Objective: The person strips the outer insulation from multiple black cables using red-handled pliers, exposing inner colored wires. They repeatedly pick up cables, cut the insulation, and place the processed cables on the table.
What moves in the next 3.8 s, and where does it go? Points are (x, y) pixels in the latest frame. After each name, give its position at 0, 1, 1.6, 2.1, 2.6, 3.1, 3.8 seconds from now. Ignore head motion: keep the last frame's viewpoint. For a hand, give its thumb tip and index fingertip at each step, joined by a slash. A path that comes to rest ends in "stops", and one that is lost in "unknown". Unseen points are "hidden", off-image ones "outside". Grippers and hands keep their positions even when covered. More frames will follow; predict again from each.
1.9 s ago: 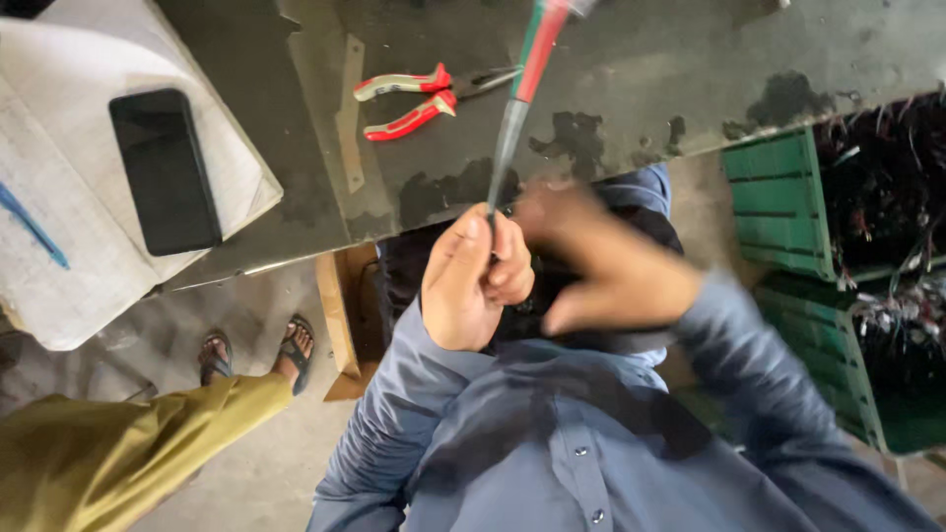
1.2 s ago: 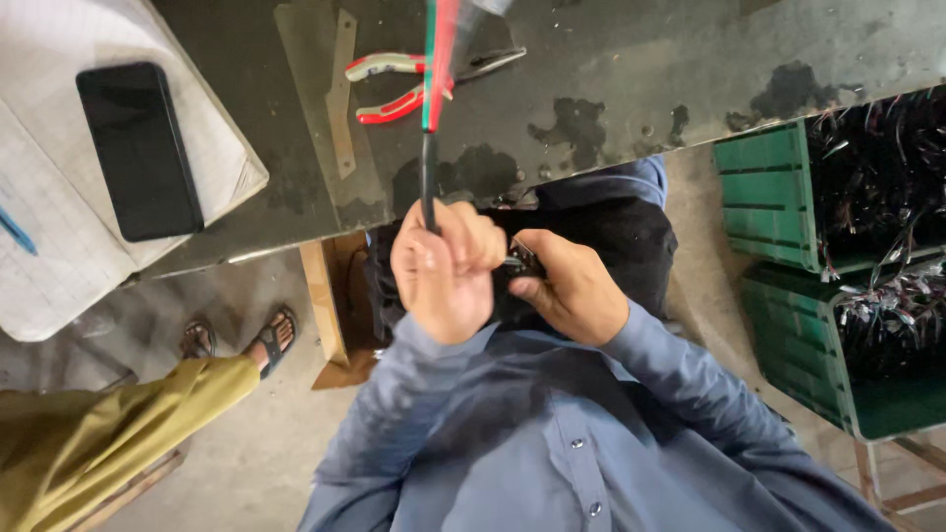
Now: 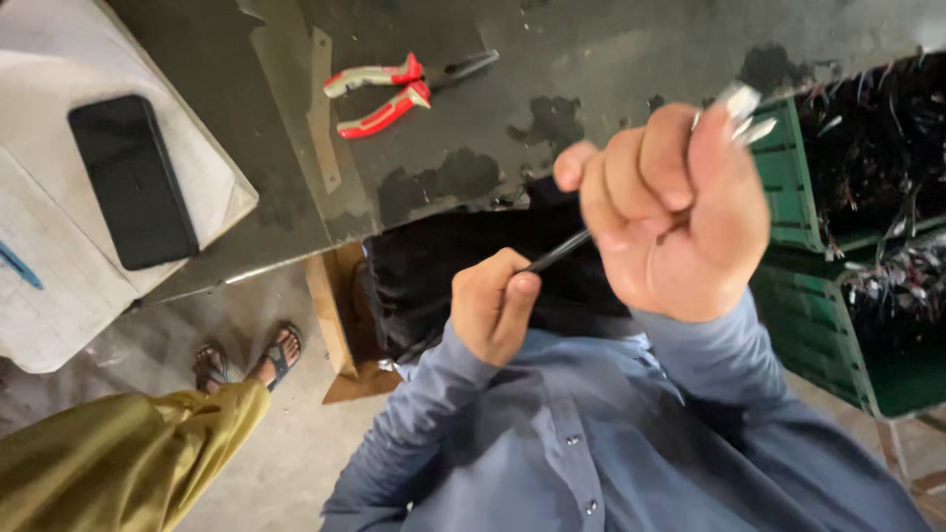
red-handled needle-nose pliers: (412, 89) (412, 89) (412, 89) (412, 89) (476, 288) (494, 269) (502, 257)
black switch cable with colored wires: (569, 247) (459, 188) (426, 182) (458, 164) (502, 139) (451, 160) (442, 139)
left hand: (528, 267)/(529, 275) (496, 262)/(475, 225) (506, 271)/(509, 244) (522, 268)/(503, 231) (504, 303)/(490, 284) (512, 283)/(500, 259) (518, 276)/(500, 256)
right hand: (691, 118)/(613, 173) (506, 282)/(502, 243) (514, 270)/(523, 242) (539, 278)/(531, 246) (562, 254)/(552, 218) (526, 260)/(515, 212) (522, 246)/(528, 206)

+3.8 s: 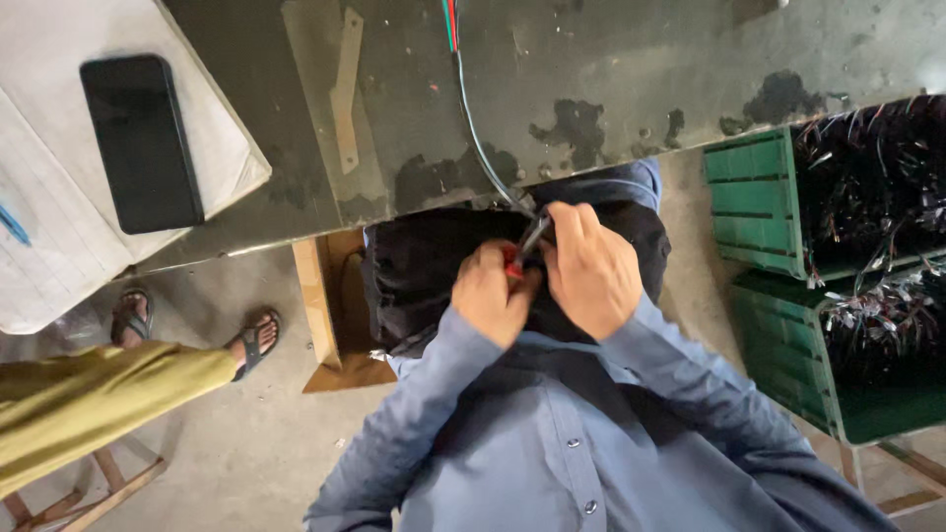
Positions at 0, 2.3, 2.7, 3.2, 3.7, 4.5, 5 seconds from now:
red-handled needle-nose pliers: (517, 259) (534, 25) stops
black switch cable with colored wires: hidden hidden (614, 189) (434, 165) (424, 127) (461, 156) (426, 151)
left hand: (532, 279)/(515, 258) outside (558, 237)/(561, 225) (458, 230)/(489, 246) (516, 219)/(500, 181) (529, 248)/(512, 200) (529, 267)/(537, 245)
right hand: (542, 249)/(553, 209) (497, 312)/(504, 310) (598, 192)/(579, 205) (519, 291)/(513, 254) (535, 247)/(530, 217) (532, 253)/(536, 221) (539, 269)/(540, 263)

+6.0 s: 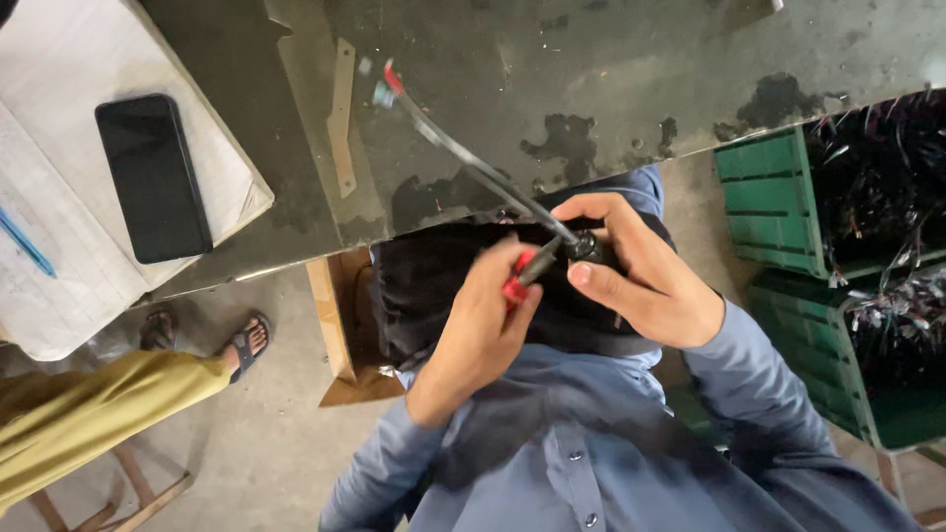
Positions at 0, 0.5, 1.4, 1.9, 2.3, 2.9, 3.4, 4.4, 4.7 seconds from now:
red-handled needle-nose pliers: (525, 275) (510, 271) (516, 283) (504, 289) (417, 107) (409, 98) stops
black switch cable with colored wires: (485, 173) (459, 158) (425, 218) (456, 183) hidden hidden hidden hidden hidden
black switch cable with colored wires: hidden hidden hidden hidden hidden (601, 198) (488, 166) (451, 214) (430, 201)
left hand: (534, 294)/(525, 268) (508, 283)/(494, 267) (533, 276)/(522, 253) (516, 290)/(496, 280) (482, 138)/(429, 60) (550, 242)/(566, 227) (477, 220)/(511, 244) (428, 224)/(467, 239) (492, 227)/(478, 194)
right hand: (574, 271)/(559, 226) (537, 259)/(534, 228) (543, 296)/(546, 263) (537, 268)/(543, 237) unknown

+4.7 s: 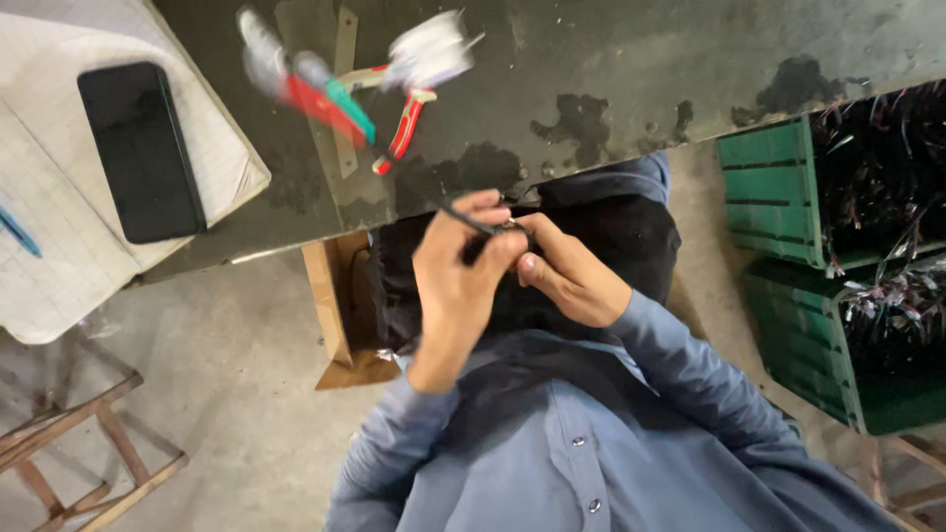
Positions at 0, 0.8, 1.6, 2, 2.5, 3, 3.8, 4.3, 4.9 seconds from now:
red-handled needle-nose pliers: (409, 81) (409, 81) (409, 81) (408, 224) (514, 265) (501, 279) (509, 280) (500, 278) (507, 279)
black switch cable with colored wires: (429, 195) (423, 298) (467, 171) (503, 151) (457, 172) (479, 164) (400, 220) (452, 178) (425, 203)
left hand: (492, 224)/(478, 189) (511, 258)/(493, 219) (518, 276)/(503, 226) (436, 240)/(419, 234) (522, 278)/(514, 253) (503, 290)/(489, 272) (529, 265)/(517, 242) (517, 280)/(503, 262) (516, 283)/(506, 251)
right hand: (523, 258)/(508, 237) (514, 268)/(519, 243) (548, 276)/(526, 278) (541, 260)/(532, 235) (539, 281)/(522, 235) (532, 260)/(526, 229) (545, 325)/(544, 292) (527, 286)/(540, 261) (536, 310)/(539, 275)

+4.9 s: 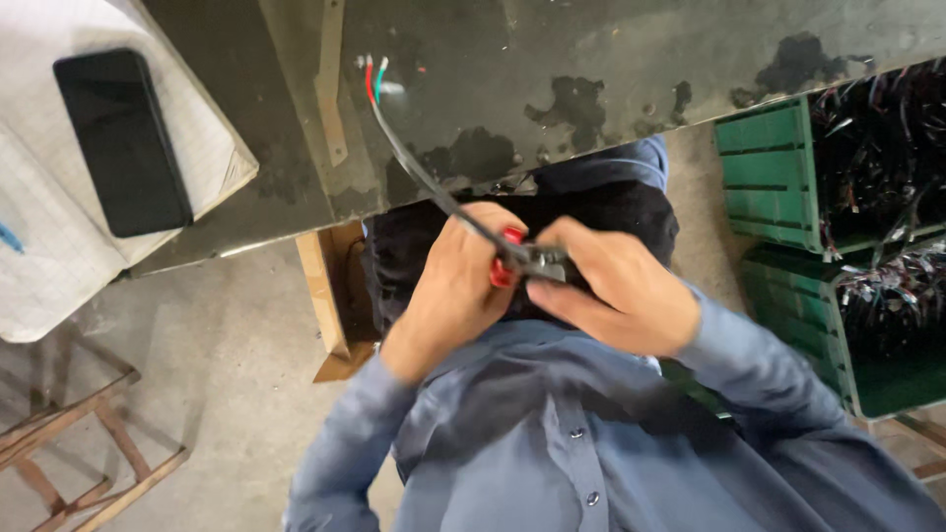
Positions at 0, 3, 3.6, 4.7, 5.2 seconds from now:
red-handled needle-nose pliers: (511, 259) (472, 61) stops
black switch cable with colored wires: hidden hidden (580, 196) (462, 119) (459, 132)
left hand: (519, 264)/(510, 231) (445, 23)/outside (537, 243)/(540, 237) (525, 245)/(486, 184) (515, 244)/(499, 202)
right hand: (541, 290)/(544, 255) outside (611, 160)/(554, 186) (524, 257)/(517, 217) (518, 252)/(515, 208)

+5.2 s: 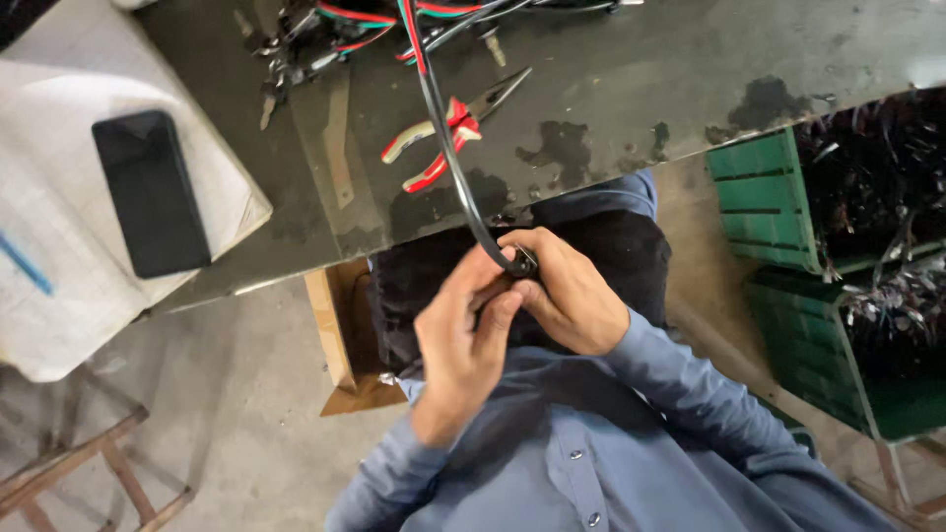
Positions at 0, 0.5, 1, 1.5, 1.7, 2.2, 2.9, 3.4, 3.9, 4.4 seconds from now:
red-handled needle-nose pliers: (461, 123) (461, 123) (461, 123) (533, 258) (537, 250) (518, 261) (526, 280) (463, 176) (453, 84) (453, 84)
black switch cable with colored wires: (455, 174) (446, 201) (590, 171) (494, 142) (485, 146) (468, 144) (448, 267) hidden hidden hidden
left hand: (510, 283)/(494, 242) (517, 299)/(529, 262) (498, 176)/(443, 107) (538, 283)/(525, 245) (553, 257)/(542, 234) (520, 274)/(507, 261) (544, 264)/(532, 245) (470, 199)/(448, 156) unknown
right hand: (513, 287)/(510, 244) (528, 287)/(522, 267) (620, 245)/(577, 215) (586, 272)/(565, 220) (570, 272)/(545, 219) (567, 241)/(565, 208) (578, 321)/(580, 293) (830, 78)/(856, 54) (580, 225)/(598, 180) (623, 188)/(584, 213)

